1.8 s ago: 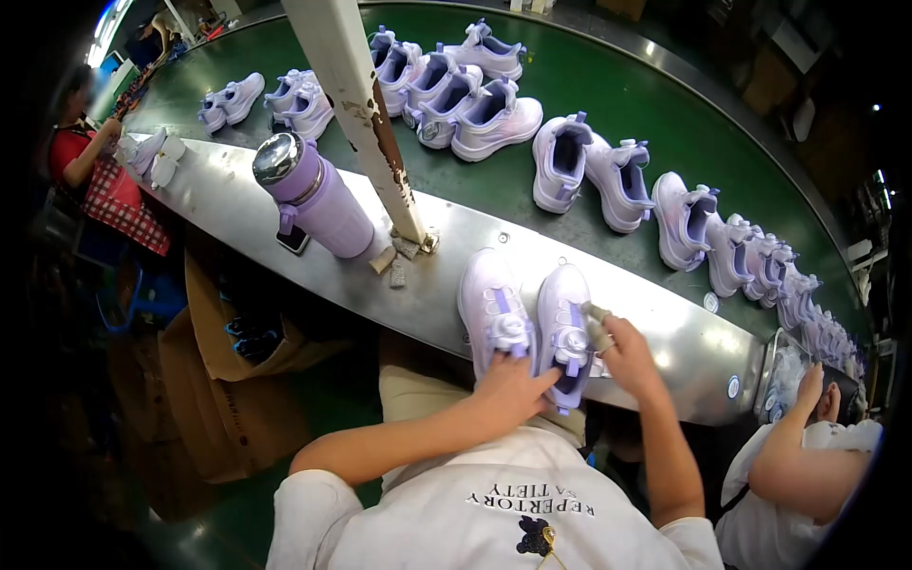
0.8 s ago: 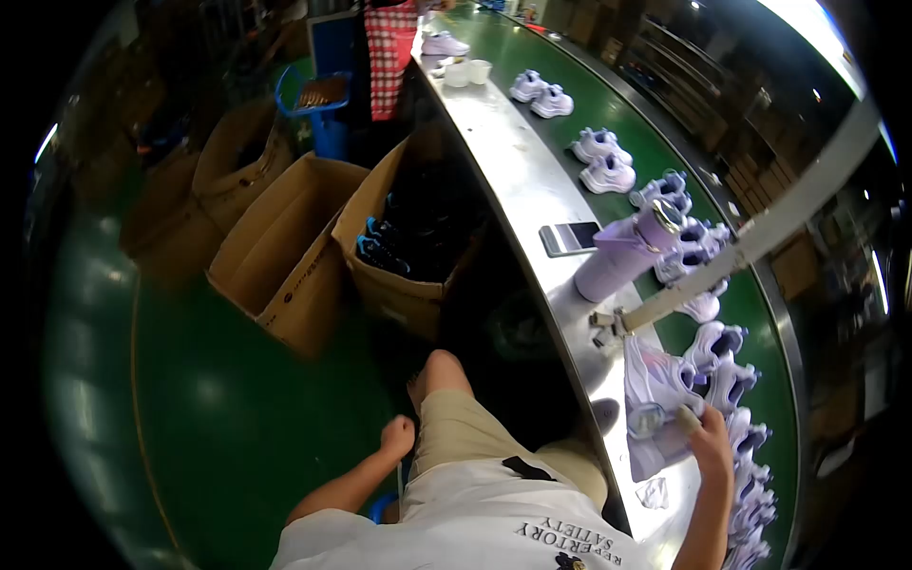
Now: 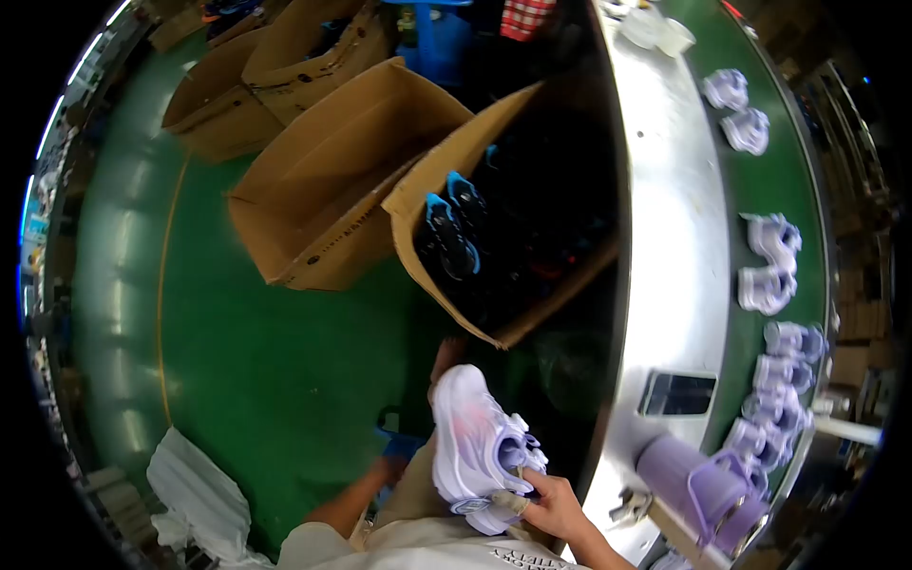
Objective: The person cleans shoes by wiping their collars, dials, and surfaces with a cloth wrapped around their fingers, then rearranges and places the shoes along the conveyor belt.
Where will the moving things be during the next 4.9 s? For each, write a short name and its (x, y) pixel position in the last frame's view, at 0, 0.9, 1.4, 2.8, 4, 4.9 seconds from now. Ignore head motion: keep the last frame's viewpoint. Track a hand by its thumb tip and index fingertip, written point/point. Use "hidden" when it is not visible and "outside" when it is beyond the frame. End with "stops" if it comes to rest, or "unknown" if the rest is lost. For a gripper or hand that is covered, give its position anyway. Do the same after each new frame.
pair of lavender sneakers: (482, 449) (469, 404) (470, 385) (776, 367) (777, 227) (777, 227)
empty cardboard box: (335, 178) (293, 205) (225, 313) stops
cardboard box of black and blue shoes: (506, 214) (506, 214) (519, 194) hidden hidden hidden
pair of lavender sneakers: (770, 264) (770, 264) (770, 264) (779, 256) (776, 171) (776, 171)
blue chair with cardboard seat: (399, 449) (399, 449) (399, 449) (399, 449) (399, 449) (365, 515)
left hand: (408, 464)/(404, 472) (246, 285)/(253, 283) (463, 319)/(475, 334) (774, 275)/(792, 257) (658, 323)/(679, 331) (657, 331)/(682, 340)
right hand: (497, 500)/(504, 482) (447, 408)/(472, 403) (501, 432)/(495, 394) (821, 361)/(819, 370) (397, 534)/(397, 523) (353, 529)/(364, 526)

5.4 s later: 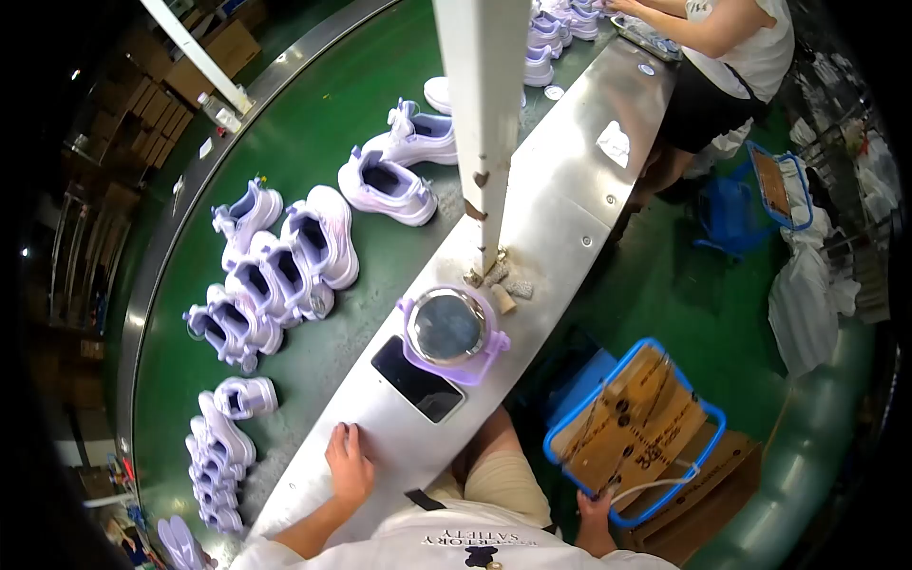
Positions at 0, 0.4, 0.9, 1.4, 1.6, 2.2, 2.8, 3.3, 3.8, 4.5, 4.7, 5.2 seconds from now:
blue chair with cardboard seat: (631, 430) (619, 430) (606, 380) hidden hidden hidden hidden hidden hidden hidden hidden hidden
purple thermos bottle: (450, 332) (450, 332) (450, 332) (467, 311) (472, 297) (607, 163) (598, 151) (608, 151) (602, 124) (596, 113) stops
black smartphone: (418, 380) (418, 380) (418, 380) (418, 380) (418, 380) (418, 380) (434, 351) (439, 345) (482, 312) (555, 199) stops
lavender sneaker: (248, 217) (248, 217) (248, 217) (248, 217) (248, 217) (248, 217) (248, 217) (248, 217) (248, 217) (248, 217) (248, 217) (233, 235)
left hand: (362, 462)/(354, 429) (373, 441)/(359, 408) (381, 436)/(362, 405) (455, 377)/(405, 327) (481, 341)/(409, 302) (609, 199)/(582, 174) (435, 370)/(413, 363) (457, 357)/(416, 354) (509, 334)/(457, 311) (542, 269)/(536, 263) (301, 333)/(294, 332) (235, 330)/(233, 336)
right hand: (613, 482)/(602, 473) (608, 378)/(612, 376) (582, 376)/(585, 376) (532, 327)/(517, 288) (516, 335)/(485, 292) (609, 210)/(605, 174) (614, 209)/(613, 182) (580, 194)/(607, 160) (579, 170)/(603, 136) (550, 256)/(534, 247) (379, 302)/(347, 268) (254, 206)/(239, 208)

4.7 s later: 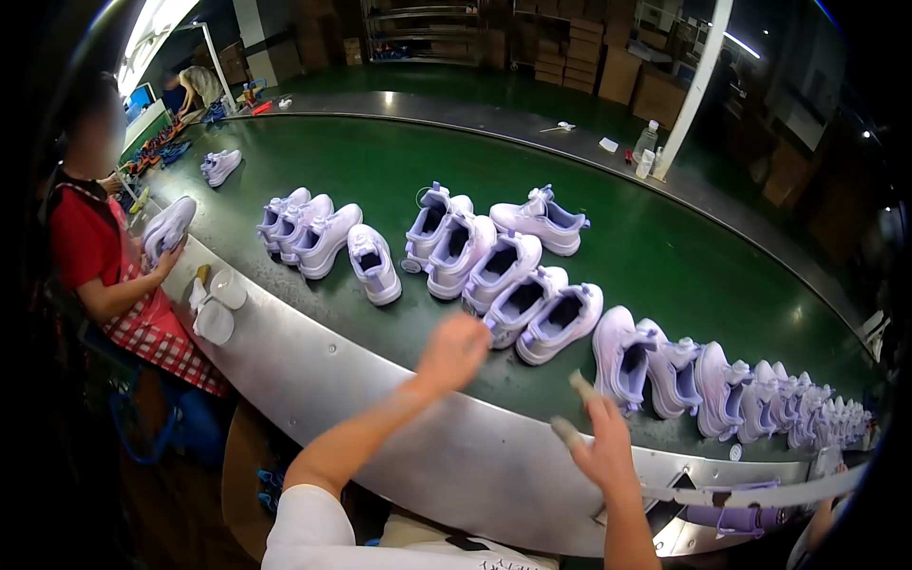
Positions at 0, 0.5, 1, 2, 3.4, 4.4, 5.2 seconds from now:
lavender sneaker with hang tag: (430, 225) (434, 222) (430, 226) (352, 271) (301, 358) (314, 365) (314, 365)
lavender sneaker: (540, 221) (535, 223) (538, 227) (482, 233) (336, 391) (357, 390) (357, 390)
lavender sneaker: (459, 252) (459, 252) (459, 252) (459, 252) (567, 300) (485, 473) (477, 470)
lavender sneaker: (502, 271) (502, 271) (502, 271) (502, 271) (604, 299) (544, 484) (524, 552)
left hand: (485, 341)/(482, 332) (442, 247)/(435, 245) (424, 256)/(427, 246) (345, 323)/(335, 302) (304, 395)/(296, 387) (475, 496)/(456, 459) (444, 491)/(449, 450)
right hand: (558, 424)/(580, 382) (569, 238)/(561, 221) (566, 234)/(561, 227) (491, 246)/(499, 230) (571, 349)/(587, 326) (558, 505)/(573, 469) (512, 492)/(512, 461)

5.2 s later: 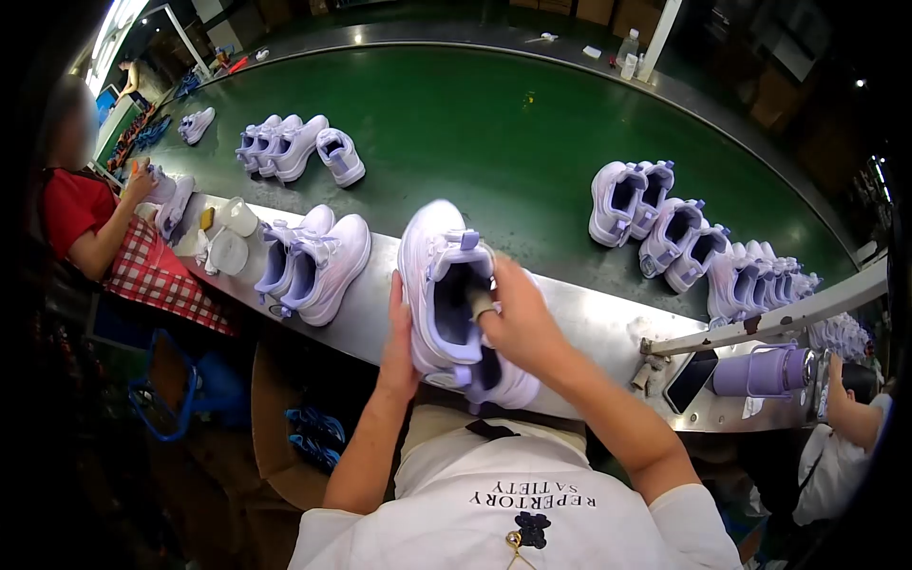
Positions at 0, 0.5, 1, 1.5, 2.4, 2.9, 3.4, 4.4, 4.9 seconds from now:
lavender sneaker: (445, 292) (441, 322) (447, 327) (520, 350) (510, 351) (516, 352) (523, 358) (519, 377) (524, 387)
lavender sneaker: (502, 378) (492, 345) (565, 337) (576, 342) (591, 337) (588, 341) (603, 340) (616, 340) (617, 341)
left hand: (408, 303)/(416, 276) (420, 312)/(419, 303) (435, 362)/(428, 319) (529, 353)/(549, 307) (542, 374)/(553, 359) (544, 378)/(557, 355) (570, 354)/(572, 341) (588, 354)/(588, 324) (630, 377)/(636, 380)
right hand: (478, 293)/(472, 253) (468, 395)/(504, 325) (582, 366)/(603, 328) (597, 344)/(603, 302) (602, 368)/(587, 343) (595, 371)/(576, 339) (625, 363)/(605, 339) (632, 362)/(622, 340) (632, 364)/(608, 326)

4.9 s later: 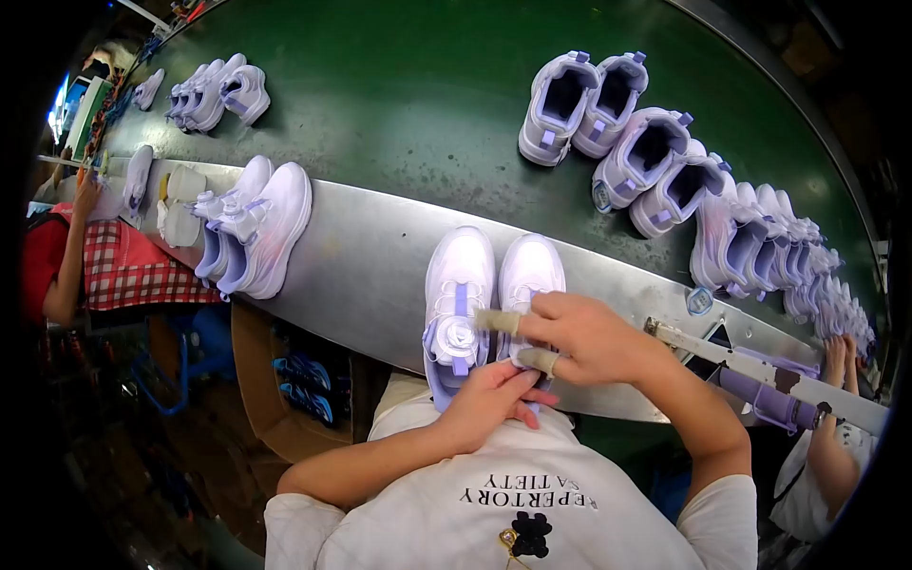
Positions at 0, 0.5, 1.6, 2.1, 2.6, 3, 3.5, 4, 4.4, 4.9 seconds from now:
lavender sneaker: (459, 313) (459, 313) (459, 313) (459, 313) (459, 313) (459, 313) (459, 313) (459, 313) (459, 313) (527, 335)
lavender sneaker: (530, 316) (536, 318) (549, 324) (554, 327) (560, 332) (556, 332) (568, 333) (577, 333) (584, 334) (598, 341)
left hand: (534, 373)/(550, 370) (540, 376)/(556, 370) (560, 381)/(575, 380) (559, 382)/(573, 380) (588, 374)/(604, 341) (592, 371)/(604, 335) (612, 388)/(612, 355) (589, 414)/(592, 389) (602, 415)/(608, 391) (574, 389)/(577, 356)
right hand: (528, 367)/(495, 315) (538, 362)/(509, 314) (571, 344)/(555, 296) (582, 373)/(564, 339) (583, 393)/(596, 318) (592, 378)/(603, 331) (614, 378)/(624, 325) (614, 377)/(608, 334) (614, 382)/(609, 345) (618, 339)/(615, 294)

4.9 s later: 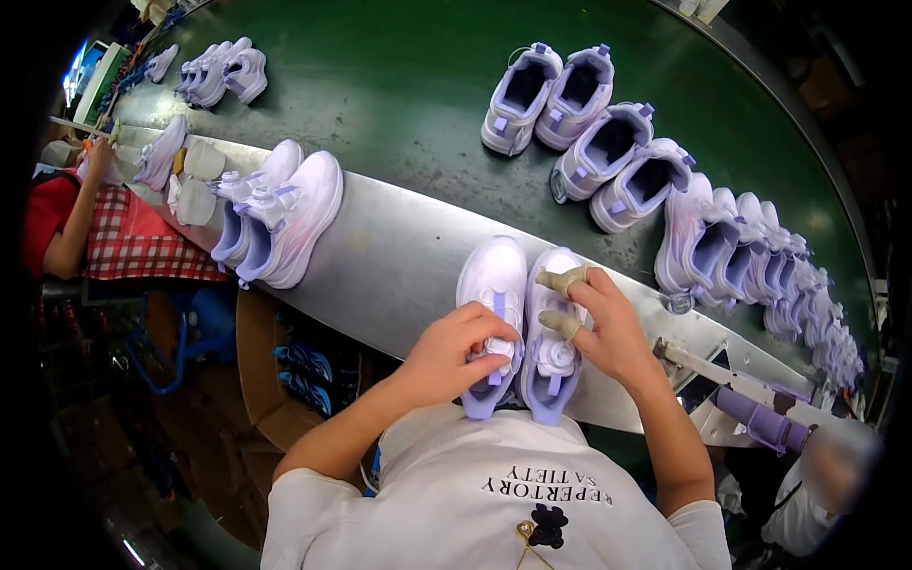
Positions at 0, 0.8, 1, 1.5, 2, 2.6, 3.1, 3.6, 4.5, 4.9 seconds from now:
lavender sneaker: (492, 325) (504, 332) (508, 332) (516, 334) (519, 333) (531, 341) (540, 350) (558, 340) (402, 31) (392, 49)
lavender sneaker: (554, 335) (566, 341) (572, 341) (575, 344) (589, 343) (589, 343) (589, 343) (605, 346) (455, 49) (448, 53)
lavender sneaker with hang tag: (520, 98) (520, 98) (520, 98) (520, 98) (520, 98) (520, 98) (520, 98) (520, 98) (520, 98) (514, 175)
lavender sneaker: (574, 97) (574, 97) (574, 97) (574, 97) (574, 97) (574, 97) (574, 97) (574, 97) (572, 86) (579, 230)
pair of lavender sneakers: (621, 168) (621, 168) (621, 168) (621, 168) (621, 168) (621, 168) (621, 168) (630, 159) (661, 161) (661, 161)
left hand: (502, 372)/(508, 340) (508, 384)/(513, 346) (527, 367)/(527, 335) (534, 370)/(538, 337) (512, 391)/(521, 395) (528, 397)/(544, 384) (539, 414)/(554, 392) (592, 449)/(595, 412) (473, 73)/(462, 58) (540, 227)/(532, 212)
right hand: (551, 327)/(550, 282) (544, 317)/(536, 296) (546, 317)/(533, 295) (557, 318)/(548, 299) (549, 379)/(520, 347) (544, 383)/(538, 353) (558, 386)/(541, 358) (590, 191)/(616, 154) (588, 118)/(584, 80) (621, 281)/(596, 250)

